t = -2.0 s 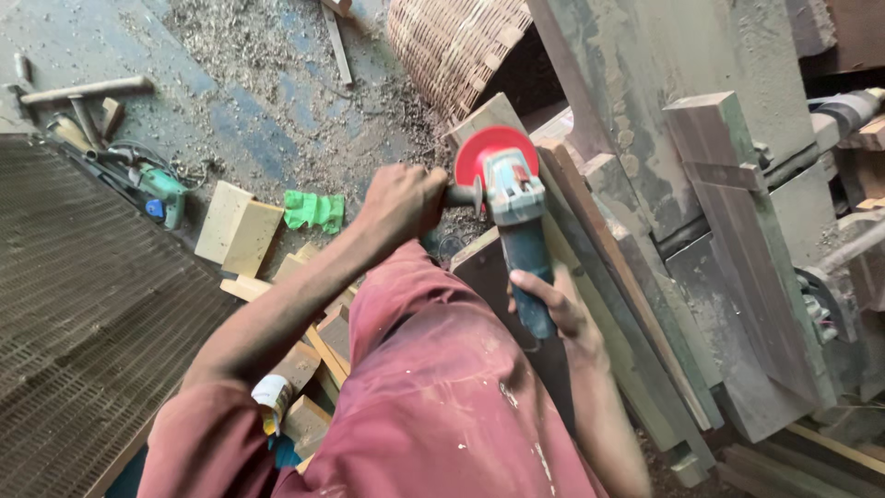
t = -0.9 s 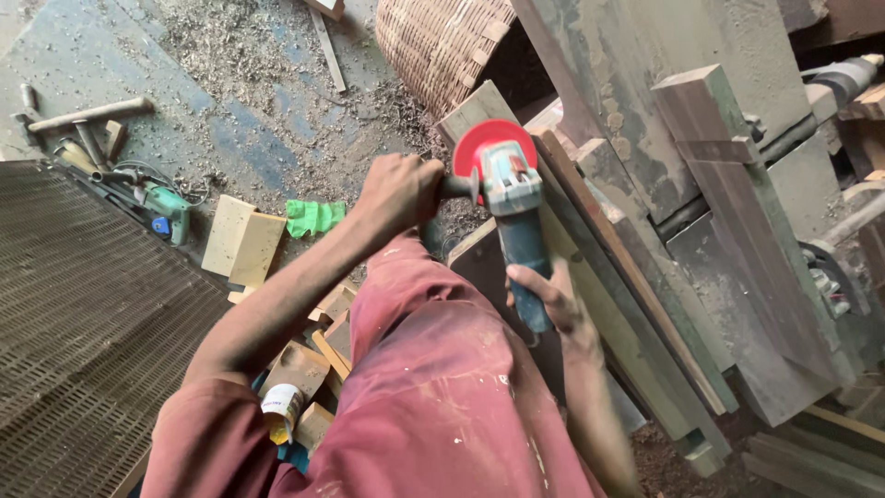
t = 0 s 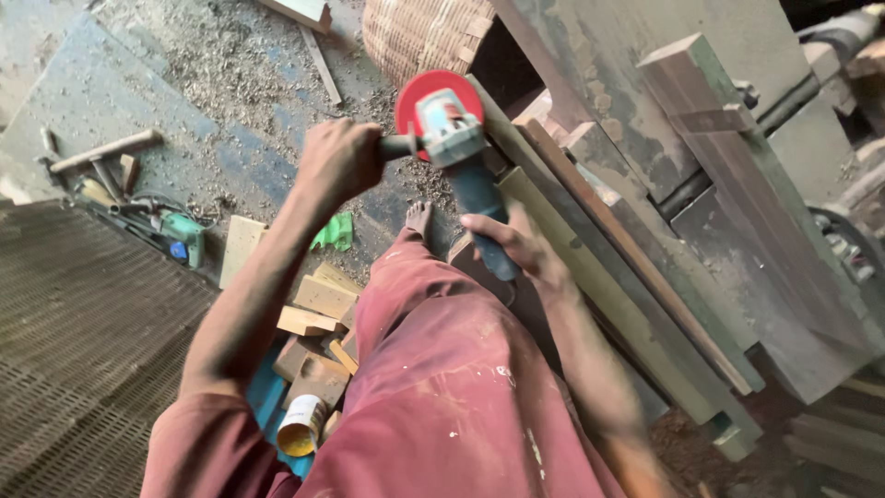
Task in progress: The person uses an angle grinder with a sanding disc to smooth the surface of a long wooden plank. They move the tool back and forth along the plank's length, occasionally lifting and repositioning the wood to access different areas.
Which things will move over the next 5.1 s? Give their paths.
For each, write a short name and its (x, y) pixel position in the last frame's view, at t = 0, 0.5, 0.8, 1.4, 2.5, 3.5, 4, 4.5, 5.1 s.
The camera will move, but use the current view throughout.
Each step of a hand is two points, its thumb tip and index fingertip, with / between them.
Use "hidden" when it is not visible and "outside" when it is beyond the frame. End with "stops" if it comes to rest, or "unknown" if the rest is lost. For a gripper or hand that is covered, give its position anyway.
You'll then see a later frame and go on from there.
angle grinder with red sanding disc: (460, 160) (506, 221) (541, 233) (493, 182) (574, 298) (574, 341) (542, 282) (556, 315) (594, 363)
left hand: (380, 143)/(368, 159) (424, 197)/(415, 200) (459, 208)/(451, 207) (421, 164)/(399, 174) (500, 264)/(498, 260) (507, 302)/(503, 301) (466, 242)/(457, 244) (486, 271)/(479, 271) (535, 316)/(529, 314)
right hand: (468, 222)/(471, 220) (513, 282)/(511, 272) (543, 295)/(539, 289) (504, 248)/(502, 247) (565, 359)/(558, 345) (563, 391)/(556, 375) (540, 332)/(528, 317) (554, 369)/(542, 356) (585, 406)/(570, 395)

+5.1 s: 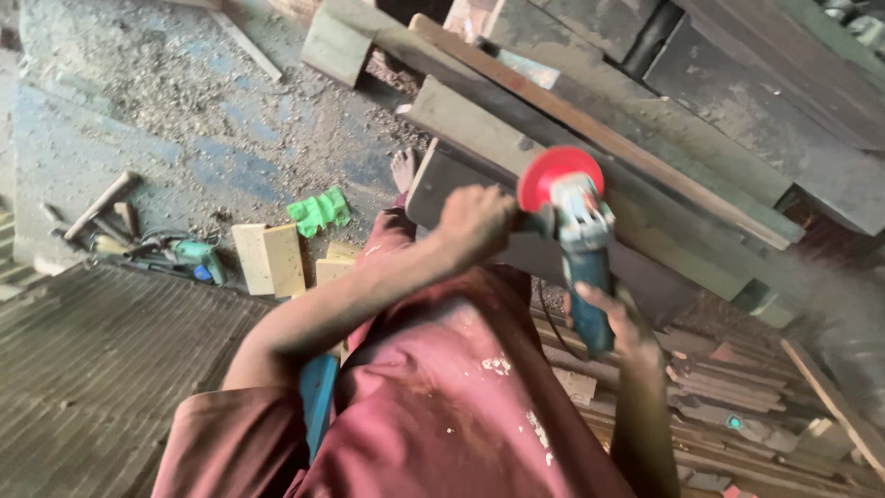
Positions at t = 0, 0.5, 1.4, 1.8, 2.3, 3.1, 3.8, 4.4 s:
angle grinder with red sanding disc: (584, 241) (487, 176) (588, 242) (473, 180) (570, 246) (686, 325) (624, 302) (682, 317)
left hand: (506, 216)/(501, 217) (408, 159)/(389, 170) (504, 216)/(506, 193) (383, 161)/(375, 163) (486, 211)/(480, 213) (609, 291)/(608, 288) (535, 281)/(533, 280) (602, 289)/(603, 287)
right hand: (583, 287)/(573, 283) (501, 223)/(497, 221) (591, 286)/(574, 281) (480, 226)/(478, 225) (576, 287)/(561, 288) (692, 364)/(669, 357) (645, 356)/(628, 347) (693, 358)/(672, 350)

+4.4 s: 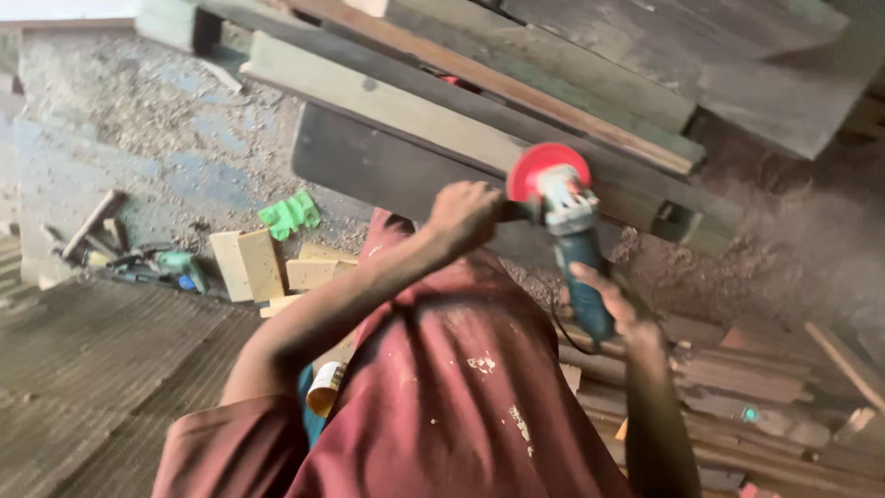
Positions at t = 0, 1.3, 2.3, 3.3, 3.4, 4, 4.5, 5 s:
angle grinder with red sanding disc: (571, 230) (607, 251) (375, 123) (498, 198) (548, 224) (594, 232) (490, 191) (713, 282)
left hand: (490, 212)/(493, 211) (532, 230)/(535, 231) (302, 141)/(303, 145) (421, 203)/(417, 206) (464, 216)/(462, 216) (507, 226)/(532, 222) (417, 189)/(400, 199) (628, 252)/(626, 253)
right hand: (578, 268)/(570, 270) (613, 284)/(595, 294) (382, 156)/(398, 174) (512, 236)/(508, 243) (558, 262)/(553, 264) (611, 280)/(595, 275) (527, 239)/(511, 227) (727, 321)/(698, 314)

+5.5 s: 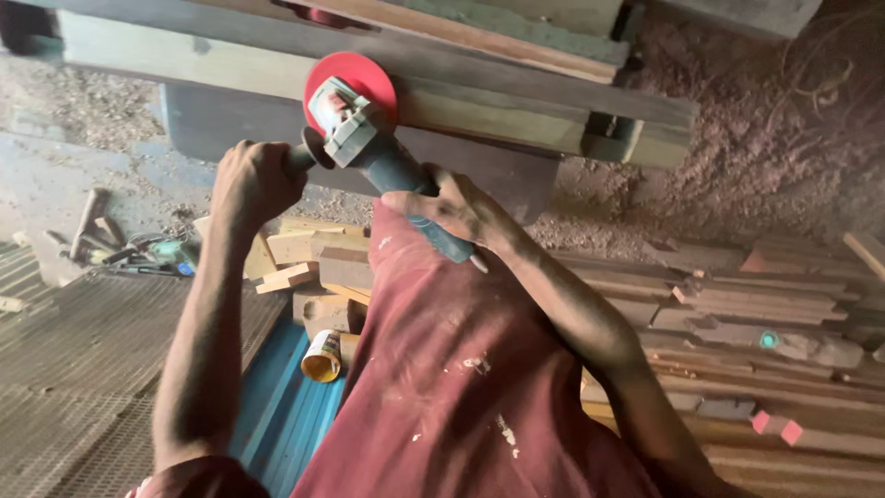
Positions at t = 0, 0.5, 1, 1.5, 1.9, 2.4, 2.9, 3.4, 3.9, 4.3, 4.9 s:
angle grinder with red sanding disc: (376, 149) (640, 221) (643, 206) (497, 180) (688, 222) (725, 219) (710, 213) (726, 210) (739, 232) (728, 220) (735, 251)
left hand: (299, 162)/(296, 175) (545, 199)/(544, 201) (553, 179)/(552, 182) (419, 176)/(408, 182) (600, 183)/(595, 182) (640, 176)/(639, 169) (627, 181)/(623, 176) (645, 178)/(640, 177) (660, 194)/(660, 189) (650, 184)/(647, 183) (659, 219)/(658, 215)
right hand: (392, 205)/(402, 187) (644, 267)/(628, 264) (648, 250)/(631, 248) (524, 233)/(515, 214) (692, 267)/(674, 261) (723, 262)/(701, 259) (707, 261)/(685, 258) (724, 260)/(695, 264) (735, 273)/(710, 272) (723, 265)/(699, 265) (723, 293)/(707, 291)

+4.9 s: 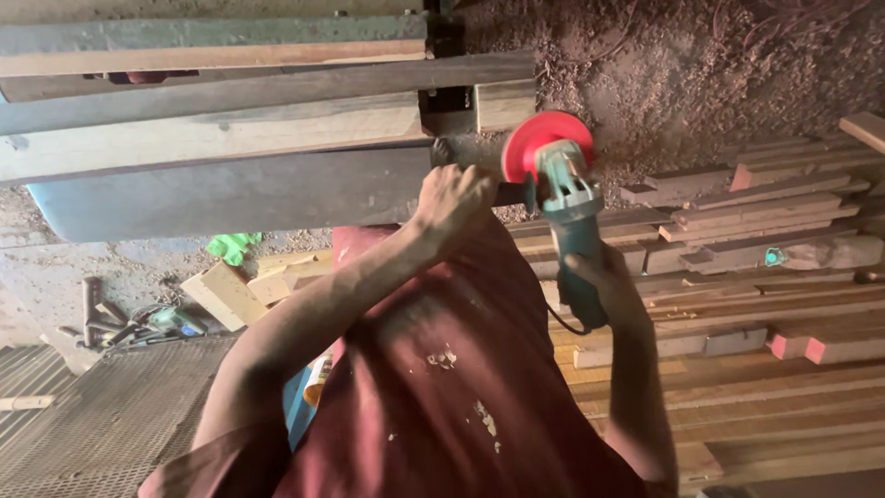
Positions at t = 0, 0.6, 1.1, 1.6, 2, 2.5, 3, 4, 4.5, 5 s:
angle grinder with red sanding disc: (571, 212) (565, 178) (567, 170) (446, 190) (428, 200) (419, 202) (176, 183) (240, 174) (476, 164) (525, 195)
left hand: (484, 198)/(484, 194) (476, 156)/(475, 156) (476, 155)/(473, 159) (353, 196)/(352, 203) (344, 207)/(340, 210) (335, 202)/(328, 203) (119, 208)/(118, 217) (185, 202)/(182, 209) (376, 167)/(373, 144) outside
right hand: (569, 259)/(566, 257) (566, 226)/(557, 225) (568, 222)/(559, 213) (460, 246)/(464, 232) (441, 255)/(450, 238) (433, 261)/(442, 247) (188, 233)/(221, 221) (245, 224)/(277, 203) (482, 228)/(492, 208) (491, 254)/(497, 234)

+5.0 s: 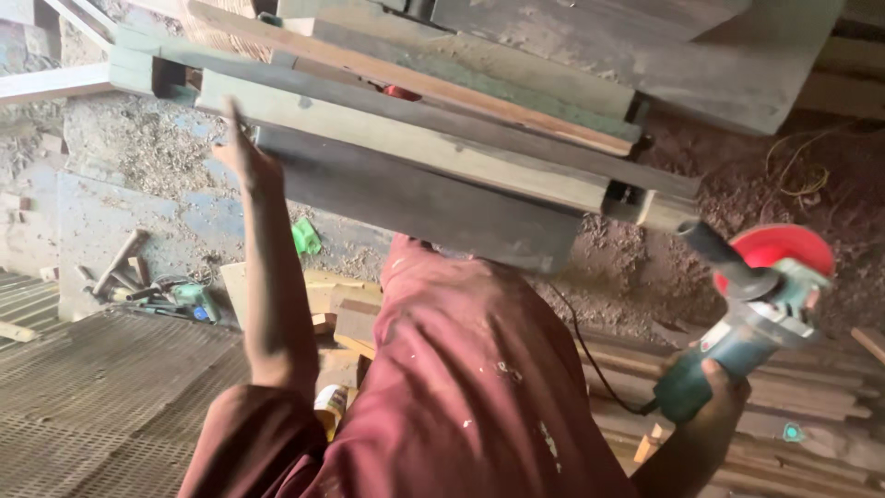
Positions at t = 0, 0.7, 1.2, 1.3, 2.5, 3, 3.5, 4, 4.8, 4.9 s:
angle grinder with red sanding disc: (754, 321) (664, 313) (702, 312) (688, 301) (681, 294) (702, 323) (695, 311) (661, 315) (413, 181) (379, 158)
long wooden plank with two mortise holes: (408, 138) (370, 162) (379, 157) (371, 145) (365, 136) (397, 179) (389, 125) (389, 116) (307, 102) (307, 102)
left hand: (228, 93)/(205, 113) (118, 160)/(148, 128) (104, 110)/(130, 109) (115, 96)/(150, 103) (410, 181)/(414, 110) (408, 190)/(412, 141) (404, 192)/(415, 132) (414, 149)/(431, 123) (308, 208)/(275, 142) (292, 178)/(272, 129)
right hand: (710, 360)/(701, 343) (614, 343)/(612, 322) (640, 339)/(642, 323) (635, 338)/(643, 325) (622, 324)/(625, 314) (643, 349)/(634, 337) (630, 338)/(627, 333) (602, 345)/(603, 336) (412, 241)/(422, 230) (391, 217)/(404, 213)

